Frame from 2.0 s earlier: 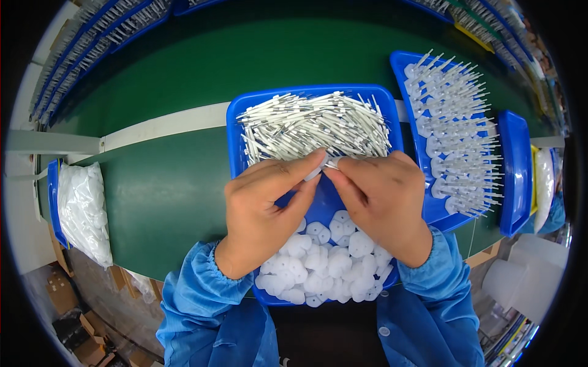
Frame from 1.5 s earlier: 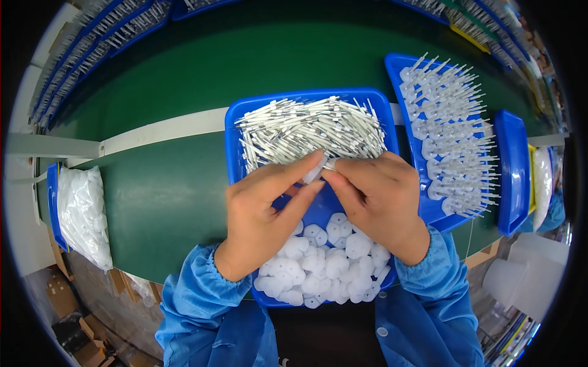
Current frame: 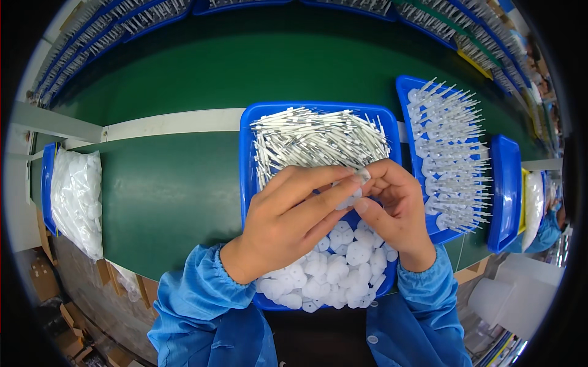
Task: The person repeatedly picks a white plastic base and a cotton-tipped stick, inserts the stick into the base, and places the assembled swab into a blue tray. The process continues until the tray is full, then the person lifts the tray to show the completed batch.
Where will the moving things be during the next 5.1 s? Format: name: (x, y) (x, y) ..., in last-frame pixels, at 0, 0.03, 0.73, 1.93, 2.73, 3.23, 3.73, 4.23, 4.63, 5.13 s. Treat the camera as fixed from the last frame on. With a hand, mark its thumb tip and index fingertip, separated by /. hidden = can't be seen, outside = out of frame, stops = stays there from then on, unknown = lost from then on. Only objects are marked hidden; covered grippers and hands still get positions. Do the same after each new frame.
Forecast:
white plastic base: (349, 197) (349, 197) (351, 201) (338, 207) hidden hidden (345, 208) (271, 140) (268, 133) (308, 160)
white stick with metal tip: hidden hidden hidden hidden hidden hidden hidden (291, 185) (295, 166) (324, 198)
left hand: (334, 211)/(355, 180) (333, 212)/(356, 182) (337, 216)/(356, 184) (328, 205)/(347, 183) (334, 212)/(352, 188) (332, 212)/(352, 187) (338, 222)/(352, 183) (276, 157)/(275, 123) (273, 144)/(271, 104) (306, 174)/(312, 139)
right hand: (354, 202)/(355, 175) (354, 201)/(355, 176) (357, 209)/(356, 184) (350, 208)/(357, 183) (352, 202)/(348, 182) (350, 211)/(350, 187) (353, 199)/(355, 188) (332, 197)/(336, 194) (332, 191)/(331, 177) (340, 188)/(345, 174)

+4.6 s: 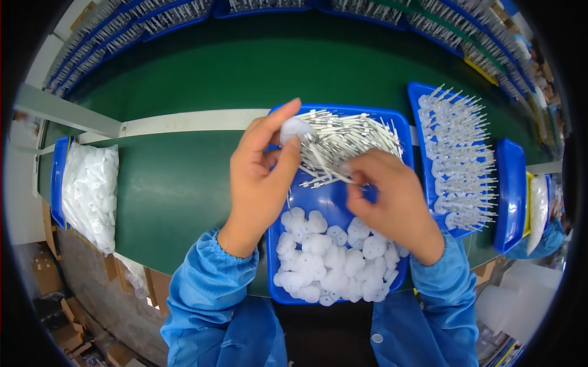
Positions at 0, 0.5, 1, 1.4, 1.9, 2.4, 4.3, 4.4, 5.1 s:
white plastic base: (295, 131) (331, 158) (335, 163) (341, 170) (338, 172) (343, 174) (332, 162) (332, 162) (338, 166)
white stick with metal tip: (320, 163) (345, 194) (343, 192) (352, 199) (348, 188) hidden (332, 197) (332, 198) (344, 197)
white stick with metal tip: hidden (367, 182) (356, 176) (351, 176) hidden hidden (345, 196) stops
white stick with metal tip: hidden hidden hidden hidden hidden hidden (375, 186) (375, 186) (358, 176)
left hand: (299, 142)/(299, 105) (328, 171)/(335, 138) (328, 173)/(342, 147) (332, 181)/(346, 158) (330, 188)/(339, 161) (347, 195)/(344, 156) (321, 182)/(340, 142) (321, 180)/(339, 142) (320, 178)/(340, 154)
right hand: (351, 188)/(350, 175) (359, 186)/(364, 172) (354, 185)/(359, 175) (349, 187)/(358, 177) (350, 182)/(358, 180) (353, 184)/(359, 175) (360, 185)/(365, 172) (360, 185)/(364, 172) (356, 186)/(359, 179)

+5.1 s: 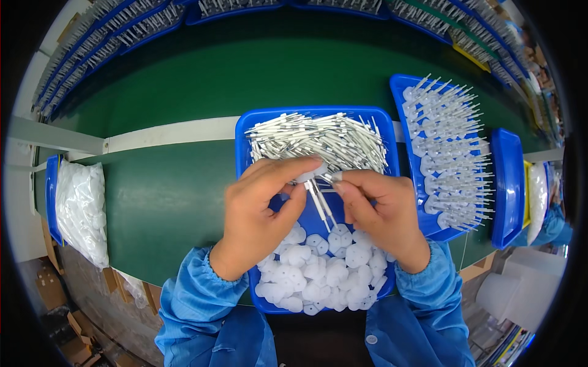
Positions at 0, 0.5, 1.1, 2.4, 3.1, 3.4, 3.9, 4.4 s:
white plastic base: (311, 172) (315, 183) (318, 178) (328, 210) (332, 213) (367, 222) hidden hidden
white stick with metal tip: (319, 206) (328, 211) (333, 202) hidden hidden (347, 216) hidden hidden
white stick with metal tip: (334, 181) (343, 185) (353, 190) hidden hidden hidden hidden hidden
left hand: (294, 186)/(312, 160) (301, 196)/(321, 167) (318, 203)/(317, 160) (297, 219)/(325, 171) (322, 209)/(327, 202) (348, 225)/(360, 216) (415, 231)/(417, 213) (406, 235)/(421, 228)
right hand: (332, 192)/(335, 184) (329, 189)/(338, 184) (330, 188)/(337, 180) (352, 212)/(347, 208) (346, 214)/(347, 203) (386, 276)/(394, 268) (385, 312)/(394, 310) (455, 242)/(444, 225)

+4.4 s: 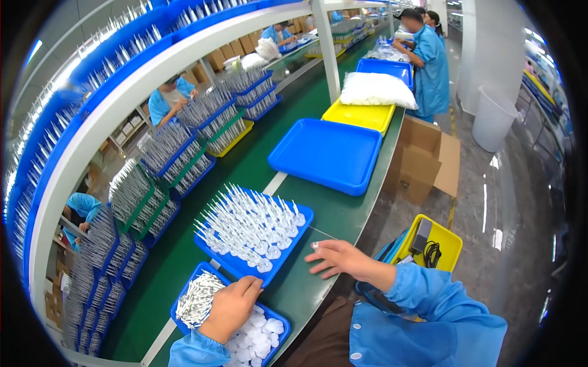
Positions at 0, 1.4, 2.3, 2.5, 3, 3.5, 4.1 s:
blue tray of assembled swabs: (254, 234) (299, 252) (232, 290) (236, 302) (282, 309) (289, 316) (296, 319)
left hand: (261, 293)/(260, 283) (303, 317)/(255, 295) outside/(181, 348) outside/(187, 359) (201, 361)/(192, 342) outside/(207, 350) (219, 359)/(214, 348)
right hand: (314, 249)/(308, 248) (363, 238)/(353, 233) (328, 283)/(299, 261) (331, 299)/(304, 277) (365, 307)/(336, 281) (376, 303)/(345, 280) (373, 306)/(345, 280)

